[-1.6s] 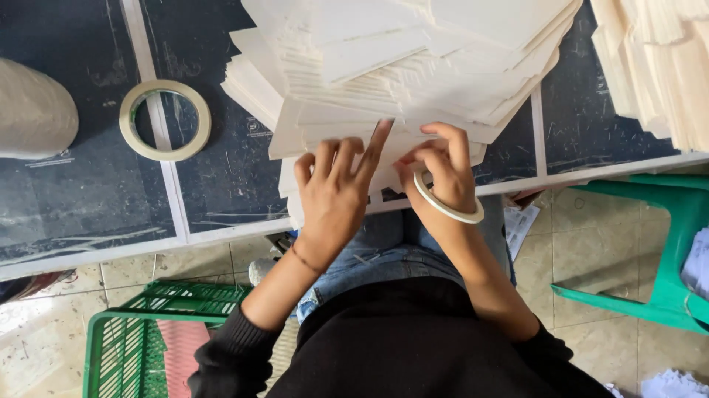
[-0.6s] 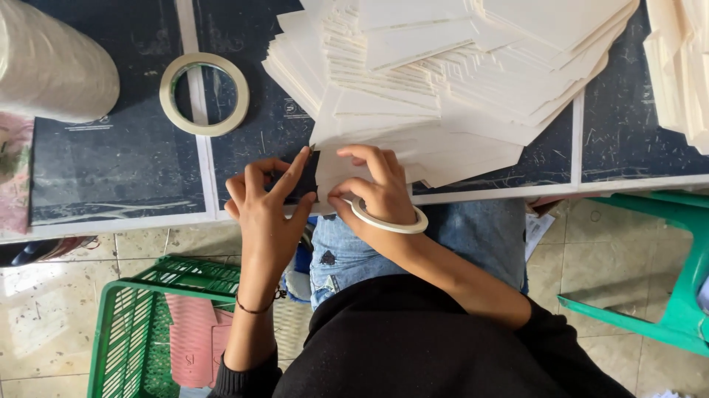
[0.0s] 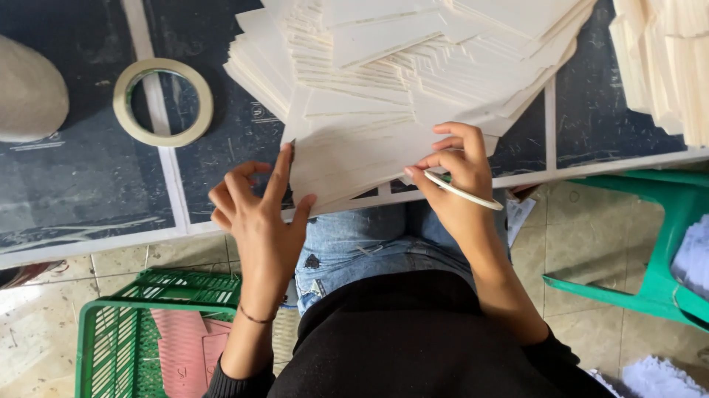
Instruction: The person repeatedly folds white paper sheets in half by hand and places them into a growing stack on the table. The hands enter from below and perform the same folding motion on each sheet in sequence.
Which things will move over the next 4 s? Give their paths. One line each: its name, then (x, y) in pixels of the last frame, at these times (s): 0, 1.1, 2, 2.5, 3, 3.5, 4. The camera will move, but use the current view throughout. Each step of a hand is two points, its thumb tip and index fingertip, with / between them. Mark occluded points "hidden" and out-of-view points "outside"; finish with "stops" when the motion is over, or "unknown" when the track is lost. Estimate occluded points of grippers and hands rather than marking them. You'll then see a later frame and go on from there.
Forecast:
thin white tape roll: (462, 190) (479, 166) (465, 175) (453, 209) (374, 220) (457, 196) (478, 193)
left hand: (311, 200)/(288, 150) (382, 170)/(398, 113) (367, 126)/(407, 92) (373, 166)/(400, 136) (287, 205)/(278, 159) (305, 209)/(278, 158) (395, 185)/(409, 124)
right hand: (410, 166)/(423, 168) (411, 141)/(426, 147) (418, 135)/(426, 142) (409, 168)/(411, 171) (314, 208)/(316, 207) (403, 168)/(415, 171) (414, 158)/(436, 161)

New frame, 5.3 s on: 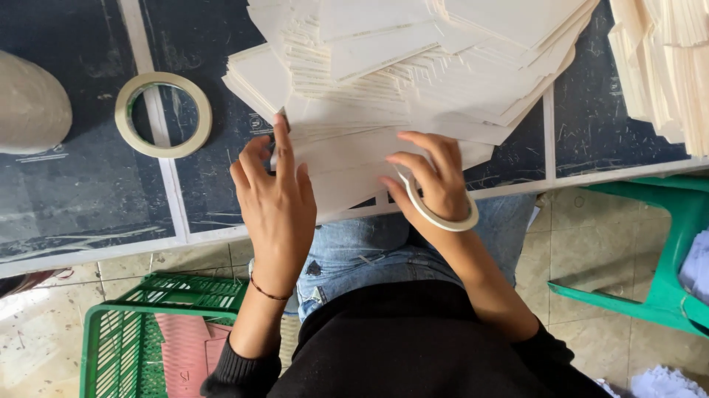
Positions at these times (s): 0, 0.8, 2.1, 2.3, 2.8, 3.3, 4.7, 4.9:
thin white tape roll: (441, 203) (411, 178) (535, 82) (535, 85) (529, 85) (542, 73) (416, 165) (440, 175)
fanned stack of white paper sheets: (421, 69) (426, 48) outside outside outside outside (421, 76) (419, 82)
left hand: (294, 170)/(279, 120) (289, 150)/(264, 98) (355, 110)/(382, 48) (359, 99)/(387, 39) (363, 101)/(370, 18) (376, 131)/(393, 72) (345, 192)/(334, 195) (330, 203)/(334, 197)
right hand: (384, 172)/(390, 160) (363, 126)/(359, 114) (481, 0)/outside (479, 13)/outside (473, 14)/outside outside (369, 125)/(368, 105) (361, 176)/(391, 119)

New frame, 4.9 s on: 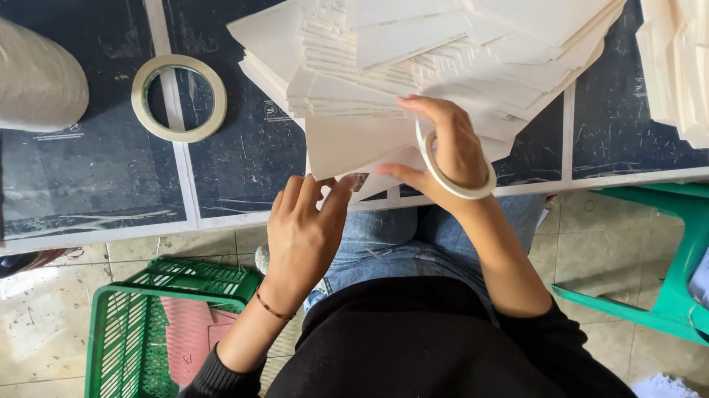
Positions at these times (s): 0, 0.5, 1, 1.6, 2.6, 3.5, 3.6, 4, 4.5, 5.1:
thin white tape roll: (458, 165) (477, 186) (400, 220) (393, 230) (513, 184) (461, 213) (436, 213) (381, 222) (475, 193) (514, 188)
fanned stack of white paper sheets: (441, 66) (438, 69) (438, 69) (438, 69) (450, 69) (444, 65) (444, 65) (444, 65) (444, 65) (453, 54)
left hand: (342, 188)/(347, 183) (358, 203)/(358, 173) (306, 191)/(289, 141) (318, 201)/(300, 155) (408, 118)/(444, 79) (353, 169)/(384, 141) (313, 172)/(332, 131) (305, 200)/(290, 155) (314, 202)/(292, 156) (408, 100)/(464, 58)
right hand: (375, 163)/(410, 104) (414, 170)/(435, 128) (335, 203)/(337, 198) (333, 207)/(331, 206) (453, 135)/(465, 146) (413, 172)/(416, 167) (383, 182)/(386, 178) (324, 200)/(324, 200) (420, 162)/(431, 167) (458, 131)/(468, 138)

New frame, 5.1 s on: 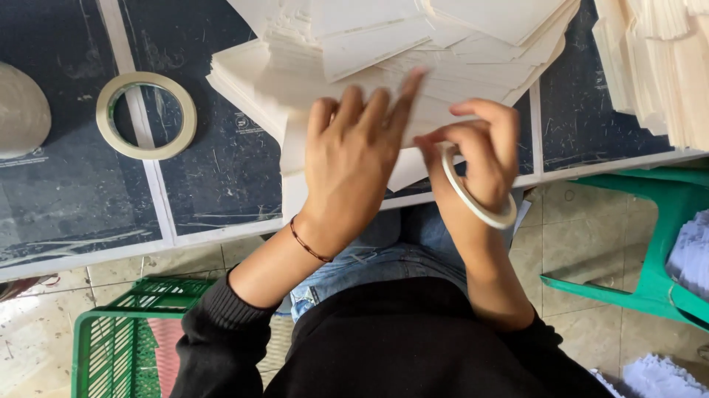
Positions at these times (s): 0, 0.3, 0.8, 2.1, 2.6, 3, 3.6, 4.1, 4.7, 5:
thin white tape roll: (479, 187) (445, 187) (439, 214) (441, 199) (456, 190) (437, 197) (360, 223) (409, 204) (461, 185) (464, 180)
left hand: (372, 108)/(421, 65) (346, 161)/(370, 133) (354, 179)/(377, 149) (367, 194)/(365, 138) (340, 107)/(403, 76) (352, 182)/(374, 152) (274, 209)/(258, 158) (287, 209)/(260, 159) (366, 157)/(383, 113) (345, 99)/(403, 71)
right hand: (421, 135)/(431, 141) (401, 151)/(402, 150) (389, 176)/(392, 177) (396, 172)/(404, 176) (403, 148)/(409, 141) (387, 160)/(393, 162) (298, 211)/(300, 207) (351, 180)/(362, 179) (397, 150)/(416, 157) (410, 138)/(423, 141)

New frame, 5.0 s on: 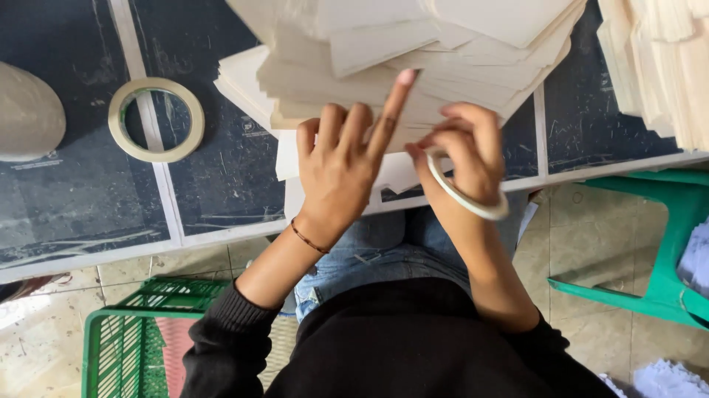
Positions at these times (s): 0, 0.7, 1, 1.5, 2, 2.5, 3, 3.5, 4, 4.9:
thin white tape roll: (466, 185) (437, 214) (367, 225) (405, 210) (454, 195) (450, 183) (438, 210) (435, 216) (365, 227) (443, 195)
left hand: (349, 105)/(405, 77) (324, 179)/(357, 152) (275, 207)/(265, 158) (290, 213)/(266, 166) (390, 197)/(387, 138) (345, 163)/(373, 131) (356, 179)/(379, 150) (365, 180)/(387, 157) (280, 216)/(262, 168) (328, 203)/(310, 149)
right hand: (413, 142)/(426, 146) (385, 179)/(389, 169) (306, 214)/(306, 211) (347, 192)/(358, 191) (394, 167)/(411, 171) (402, 153)/(409, 158) (395, 170)/(393, 171) (392, 178)/(394, 178) (307, 217)/(305, 212) (392, 173)/(404, 174)

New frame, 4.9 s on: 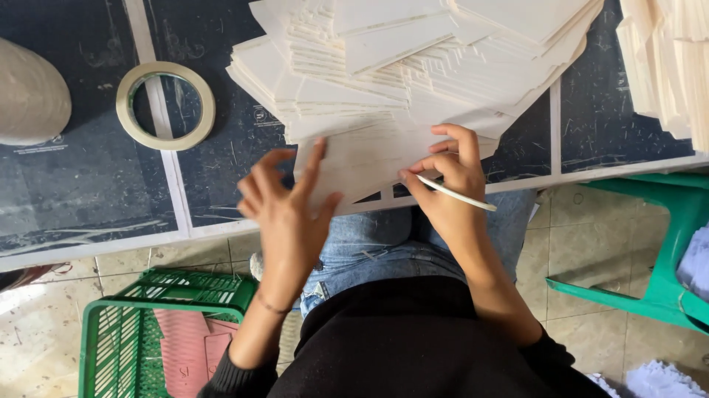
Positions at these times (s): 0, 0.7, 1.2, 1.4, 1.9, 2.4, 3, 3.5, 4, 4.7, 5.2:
thin white tape roll: (456, 193) (467, 183) (457, 201) (453, 202) (403, 221) (380, 223) (463, 196) (467, 185) (457, 217) (372, 225) (459, 189)
left hand: (338, 198)/(323, 143) (359, 159)/(390, 129) (365, 192)/(387, 159) (373, 182)/(389, 151) (299, 195)/(298, 150) (302, 208)/(280, 159) (400, 195)/(404, 139) (370, 143)/(404, 111) (379, 175)/(399, 147) (301, 203)/(274, 153) (334, 196)/(315, 138)
right hand: (405, 169)/(417, 171) (419, 150)/(425, 153) (409, 157)/(414, 160) (406, 158)/(412, 160) (346, 206)/(348, 201) (322, 202)/(327, 191) (405, 167)/(420, 167) (419, 148)/(422, 151) (405, 174)/(409, 176) (311, 204)/(317, 203) (405, 168)/(418, 169)

